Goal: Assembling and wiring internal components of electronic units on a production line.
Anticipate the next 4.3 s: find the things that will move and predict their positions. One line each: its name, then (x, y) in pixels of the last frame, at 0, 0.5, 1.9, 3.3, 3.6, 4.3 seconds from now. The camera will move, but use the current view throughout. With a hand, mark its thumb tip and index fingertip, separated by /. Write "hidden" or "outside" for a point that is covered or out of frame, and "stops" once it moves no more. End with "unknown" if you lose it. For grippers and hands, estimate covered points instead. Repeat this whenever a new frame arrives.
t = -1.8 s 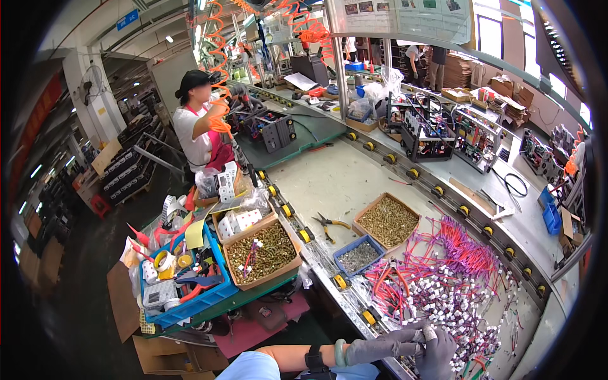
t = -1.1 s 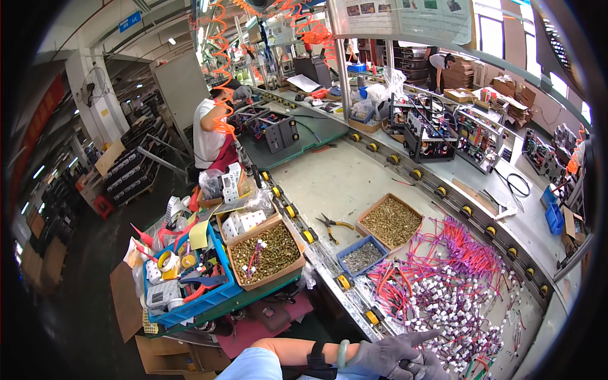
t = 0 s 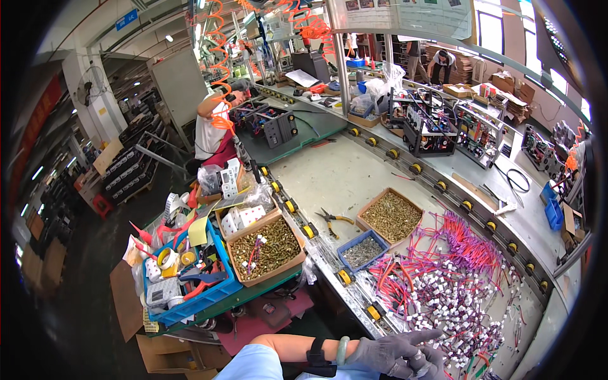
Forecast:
left hand: (409, 375)/(419, 370) (419, 367)/(424, 359) (330, 221)/(316, 208) (449, 353)/(462, 358) outside/(438, 379) (439, 343)/(444, 339)
right hand: (418, 356)/(410, 354) (425, 346)/(419, 341) (421, 355)/(416, 353) (442, 379)/(473, 353) outside/(465, 370) (483, 362)/(494, 357)

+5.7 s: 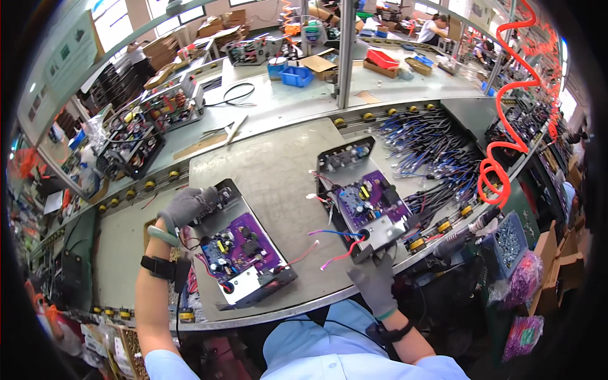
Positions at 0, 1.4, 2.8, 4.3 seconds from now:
green-handled cutters: hidden (334, 237) (308, 284) (373, 253)
grey conveyor pallet board: (295, 218) (249, 228) (258, 238) (258, 238)
metal chassis with purple circuit board: (241, 251) (198, 266) stops
metal chassis with purple circuit board: (366, 201) (312, 221) stops
left hand: (215, 190)/(208, 206) (158, 285)/(151, 278) (242, 291)/(253, 290) (337, 252)/(344, 246)
right hand: (356, 264)/(384, 238) (324, 253)/(333, 241) (319, 296)/(314, 290) (369, 266)/(371, 251)

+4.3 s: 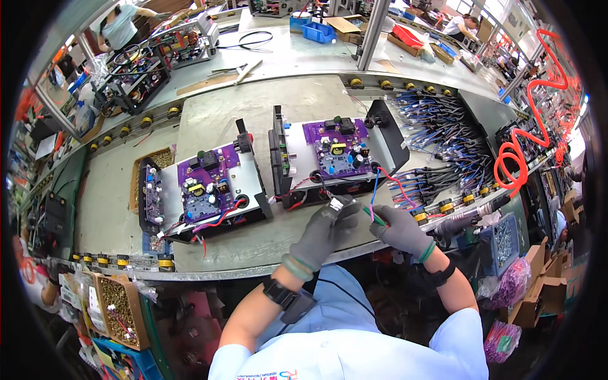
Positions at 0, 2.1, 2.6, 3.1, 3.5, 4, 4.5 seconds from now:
metal chassis with purple circuit board: (204, 187) (262, 174) (271, 178) (277, 179) stops
left hand: (343, 207)/(350, 203) (245, 231)/(240, 221) (250, 231)/(245, 222) (173, 183)/(163, 160) (243, 158)/(238, 140) (242, 155)/(239, 143) (237, 156)/(233, 144)
right hand: (371, 230)/(375, 215) (429, 131)/(415, 113) (299, 103)/(302, 96) (285, 134)/(281, 130) (294, 132)/(293, 132) (301, 143)/(305, 138) (288, 172)/(280, 167)

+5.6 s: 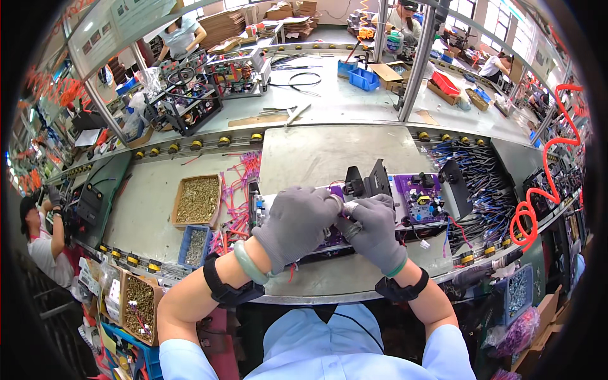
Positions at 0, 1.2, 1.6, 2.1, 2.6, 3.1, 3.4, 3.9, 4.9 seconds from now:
left hand: (329, 216)/(329, 209) (286, 211)/(284, 201) (288, 211)/(287, 200) (284, 216)/(284, 206) (336, 212)/(330, 220) (301, 199)/(289, 196) (294, 218)/(291, 210) (286, 200)/(285, 188) (285, 241)/(272, 222)
right hand: (338, 220)/(342, 214) (338, 218)/(342, 218) (340, 220)/(343, 217) (339, 222)/(340, 217) (337, 218)/(340, 212) (353, 214)/(351, 211) (350, 212)/(350, 209) (349, 214)/(346, 211) (291, 247)/(298, 242)

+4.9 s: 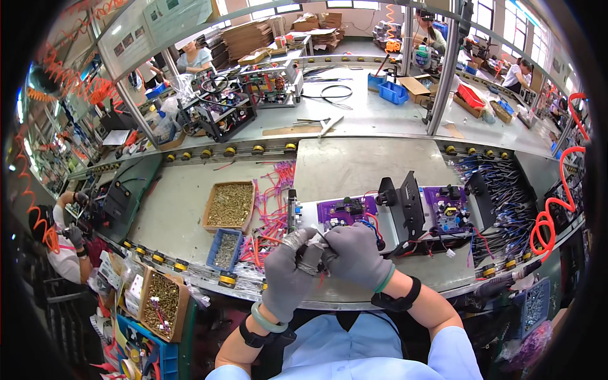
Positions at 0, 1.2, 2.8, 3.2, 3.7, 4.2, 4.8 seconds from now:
left hand: (322, 245)/(311, 227) (315, 194)/(315, 188) (321, 216)/(313, 215) (304, 219)/(302, 222) (308, 217)/(309, 218) (305, 218)/(308, 215) (301, 230)/(305, 219)
right hand: (325, 253)/(332, 248) (313, 252)/(317, 242) (318, 225)/(321, 228) (318, 224)/(320, 224) (326, 217)/(323, 215) (320, 220)/(318, 215) (305, 226)/(298, 227)

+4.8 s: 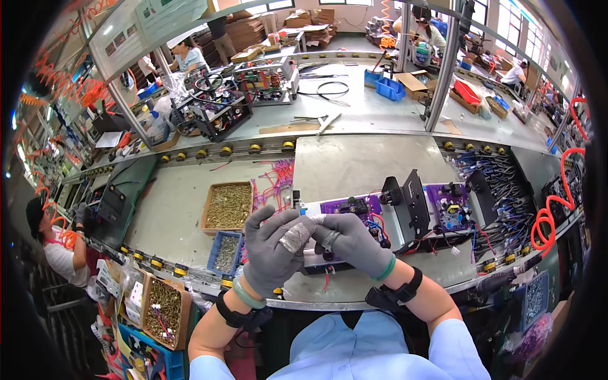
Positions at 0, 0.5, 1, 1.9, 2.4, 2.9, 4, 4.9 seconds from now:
left hand: (308, 233)/(313, 222) (307, 245)/(295, 210) (298, 247)/(296, 216) (312, 222)/(312, 211) (306, 248)/(293, 214) (308, 249)/(291, 213) (233, 254)/(235, 251) (299, 234)/(294, 232)
right hand: (311, 229)/(304, 230) (321, 218)/(322, 218) (318, 224)/(313, 222) (312, 226)/(311, 228) (308, 222)/(308, 222) (311, 221)/(312, 225) (420, 203)/(413, 193) (408, 221)/(415, 198)

